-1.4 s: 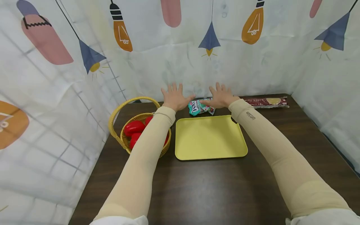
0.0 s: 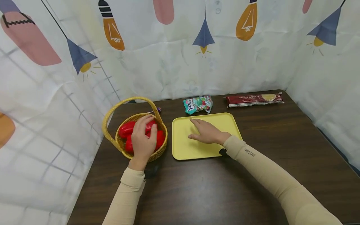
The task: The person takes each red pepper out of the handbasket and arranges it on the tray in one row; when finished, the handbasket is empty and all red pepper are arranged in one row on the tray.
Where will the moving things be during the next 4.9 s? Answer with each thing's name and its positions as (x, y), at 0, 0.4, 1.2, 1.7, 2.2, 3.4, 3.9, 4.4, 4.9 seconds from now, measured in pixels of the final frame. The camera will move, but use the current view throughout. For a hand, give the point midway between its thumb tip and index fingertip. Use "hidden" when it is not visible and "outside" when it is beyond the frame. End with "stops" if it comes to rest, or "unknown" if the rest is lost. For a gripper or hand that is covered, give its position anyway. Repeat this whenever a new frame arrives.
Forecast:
red bell pepper: (159, 139) (159, 139) (159, 139) (149, 140) (151, 139) (153, 131) (164, 124) (176, 121) (183, 125)
left hand: (147, 121) (95, 137) (110, 138) stops
right hand: (184, 128) (177, 135) (157, 134) (146, 141) (145, 138) (147, 131) (160, 122) (173, 121) (178, 123)

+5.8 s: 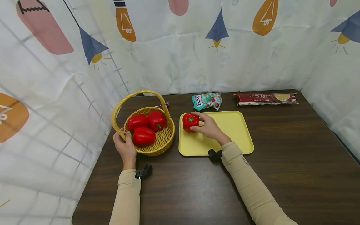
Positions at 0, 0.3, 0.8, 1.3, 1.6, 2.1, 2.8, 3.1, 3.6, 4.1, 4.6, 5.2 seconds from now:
red bell pepper: (144, 136) (144, 136) (144, 136) (144, 136) (144, 136) (144, 136) (143, 136) (142, 136) (142, 136) (144, 135) (152, 131) (176, 122)
right hand: (185, 120) (184, 120) (181, 122) (182, 121) (183, 114) (157, 126) (136, 136) (134, 137) (134, 137) (136, 135) (146, 130) (173, 120)

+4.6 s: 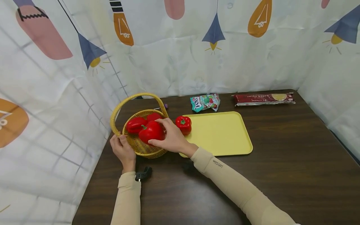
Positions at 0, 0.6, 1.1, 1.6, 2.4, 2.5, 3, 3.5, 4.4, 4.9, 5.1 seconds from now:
red bell pepper: (151, 133) (175, 123) (193, 115) (203, 117) (204, 123) (204, 123) (202, 123) stops
right hand: (145, 132) (172, 122) (190, 113) (201, 115) (202, 121) (201, 122) (198, 122) (196, 122) (197, 109) (170, 127) (155, 135)

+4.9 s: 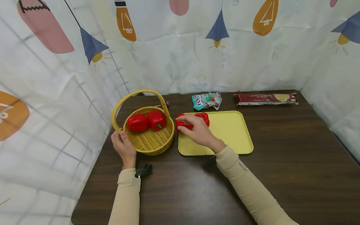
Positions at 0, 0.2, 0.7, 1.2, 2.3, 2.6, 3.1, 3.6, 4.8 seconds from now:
red bell pepper: (156, 120) (156, 120) (155, 119) (154, 120) (154, 123) (154, 127) (154, 129) (152, 125) (157, 124)
right hand: (171, 125) (156, 132) (147, 126) (145, 121) (147, 124) (147, 125) (147, 123) (146, 125) (152, 123)

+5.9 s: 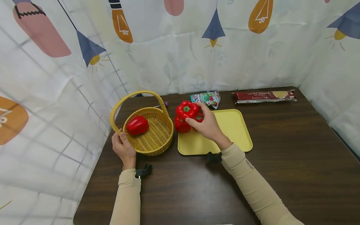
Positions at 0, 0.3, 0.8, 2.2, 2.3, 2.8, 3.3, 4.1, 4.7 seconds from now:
red bell pepper: (187, 112) (202, 104) (215, 104) (220, 118) (220, 118) (219, 118) (218, 119) stops
right hand: (184, 110) (199, 103) (215, 102) (219, 114) (219, 114) (218, 114) (216, 116) (215, 116) (217, 103)

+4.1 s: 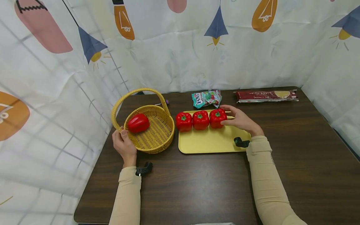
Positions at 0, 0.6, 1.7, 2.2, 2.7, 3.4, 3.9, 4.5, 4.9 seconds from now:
right hand: (216, 115) (219, 102) (144, 128) (138, 123) (134, 123) stops

